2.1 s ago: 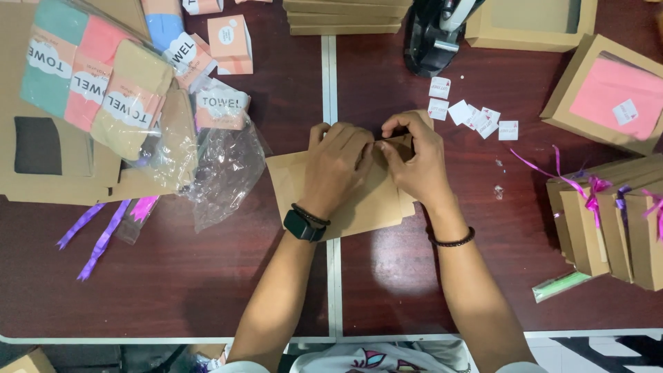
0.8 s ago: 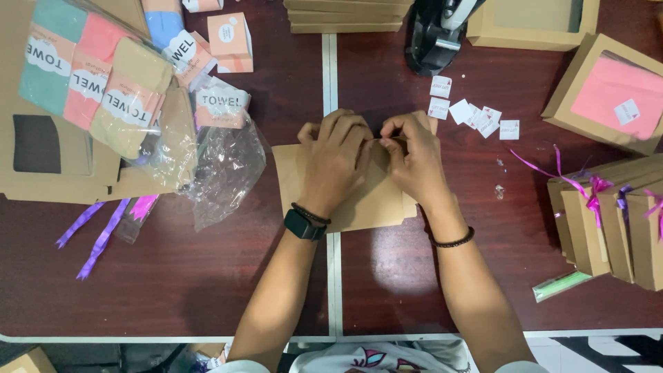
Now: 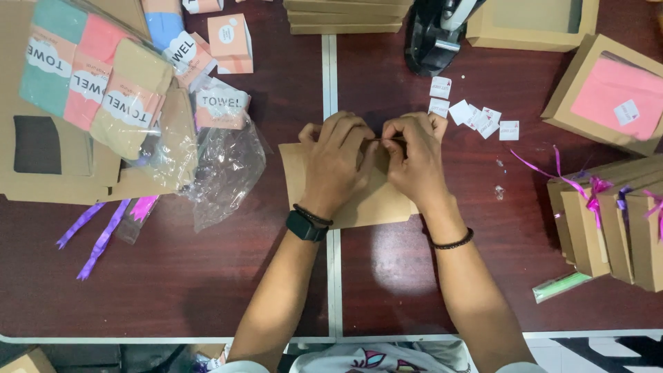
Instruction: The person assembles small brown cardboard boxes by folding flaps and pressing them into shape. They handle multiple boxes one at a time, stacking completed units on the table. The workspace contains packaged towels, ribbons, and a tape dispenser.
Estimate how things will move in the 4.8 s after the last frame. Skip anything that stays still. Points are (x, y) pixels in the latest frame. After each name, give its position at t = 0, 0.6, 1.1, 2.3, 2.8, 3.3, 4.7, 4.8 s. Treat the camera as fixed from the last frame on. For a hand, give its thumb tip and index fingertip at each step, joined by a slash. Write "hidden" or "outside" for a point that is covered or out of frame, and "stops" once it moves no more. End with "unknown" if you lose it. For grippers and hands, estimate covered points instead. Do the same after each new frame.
flat brown cardboard box blank: (353, 180) (355, 179) (361, 180) (375, 180) (378, 180) (381, 179) (389, 180) (389, 180)

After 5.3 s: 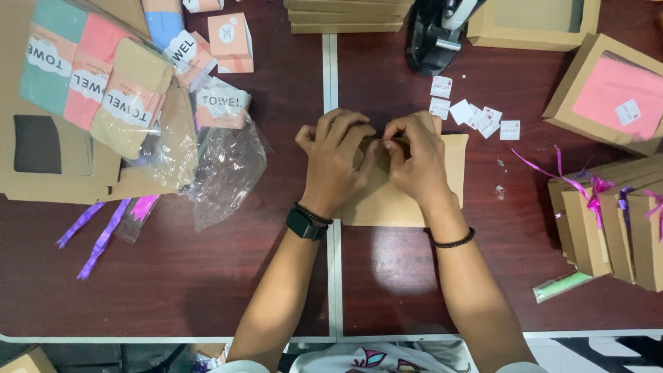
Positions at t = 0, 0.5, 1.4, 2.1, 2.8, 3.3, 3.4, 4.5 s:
flat brown cardboard box blank: (393, 180) (397, 180) (402, 181) (407, 182) (411, 183) (413, 183) (414, 184) (421, 184)
left hand: (375, 137)/(373, 129) (373, 136)/(373, 134) (371, 137)/(373, 136) (370, 141)/(371, 141) stops

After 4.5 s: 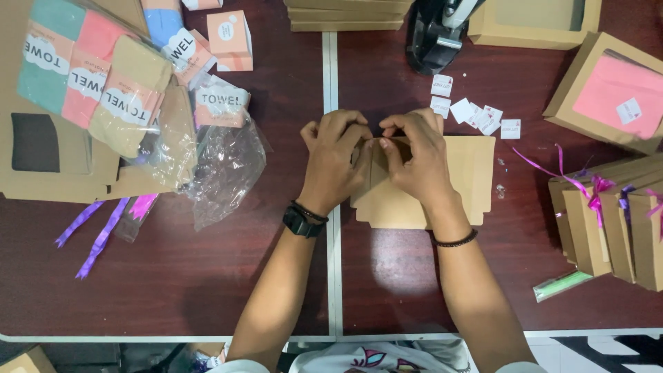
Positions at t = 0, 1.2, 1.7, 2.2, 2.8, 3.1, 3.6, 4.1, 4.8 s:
flat brown cardboard box blank: (422, 182) (430, 182) (432, 183) (427, 180) (416, 177) (412, 174) (412, 172) (398, 168) (381, 172)
left hand: (369, 139)/(370, 141) (370, 141)/(371, 141) (372, 142)/(373, 140) (368, 138)/(370, 137) (364, 134)/(367, 134) (365, 132)/(366, 131) (369, 131)/(369, 130) (352, 126)/(354, 123) (349, 129)/(353, 129)
right hand: (382, 136)/(382, 129) (382, 137)/(383, 131) (383, 137)/(386, 140) (379, 134)/(388, 132) (383, 133)/(390, 136) (387, 132)/(393, 134) (390, 129)/(396, 138) (397, 129)/(400, 124) (390, 130)/(392, 131)

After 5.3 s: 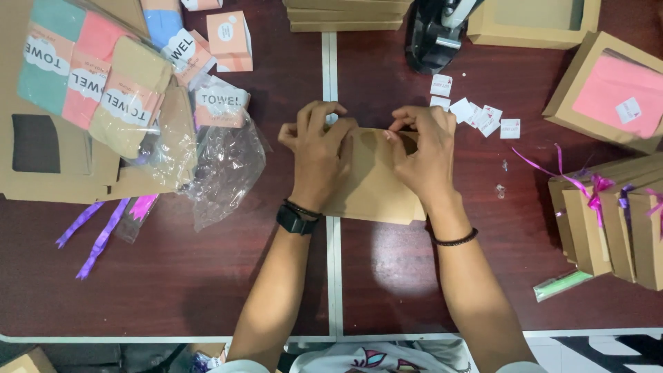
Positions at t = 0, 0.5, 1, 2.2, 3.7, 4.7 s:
flat brown cardboard box blank: (371, 174) (364, 173) (358, 179) (344, 183) (334, 181) (364, 157)
left hand: (347, 127)/(354, 128) (349, 132)/(354, 132) (361, 137)/(362, 137) (361, 141)/(365, 141) (365, 136)/(364, 129) (377, 186)/(366, 110)
right hand: (388, 130)/(395, 121) (388, 131)/(393, 122) (385, 136)/(392, 130) (381, 139)/(387, 132) (388, 130)/(389, 132) (433, 105)/(436, 100)

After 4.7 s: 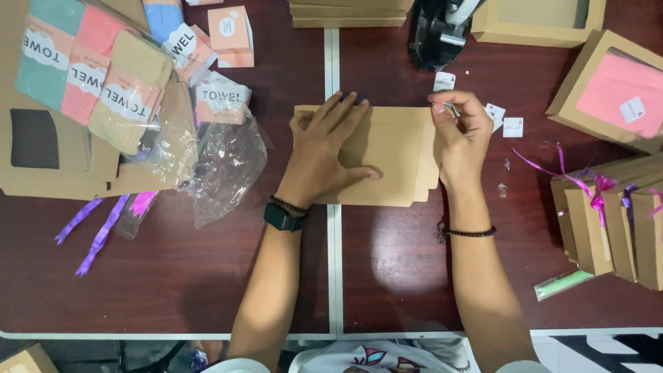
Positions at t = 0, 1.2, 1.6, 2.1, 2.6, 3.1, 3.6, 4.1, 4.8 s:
flat brown cardboard box blank: (366, 154) (387, 157) (387, 158) (373, 169) (365, 174) (360, 172) (360, 178) stops
left hand: (379, 184)/(369, 106) (305, 137)/(327, 104) (320, 129)/(329, 99) (311, 113)/(322, 117) (323, 120)/(323, 125) (319, 113)/(316, 120) (337, 127)/(335, 130) (344, 134)/(338, 131) (344, 134)/(338, 133)
right hand: (436, 102)/(439, 97) (452, 106)/(453, 94) (450, 106)/(451, 94) (413, 126)/(420, 106) (411, 120)/(416, 104) (408, 126)/(418, 96) (403, 126)/(405, 108) (397, 133)/(396, 115) (403, 130)/(403, 114)

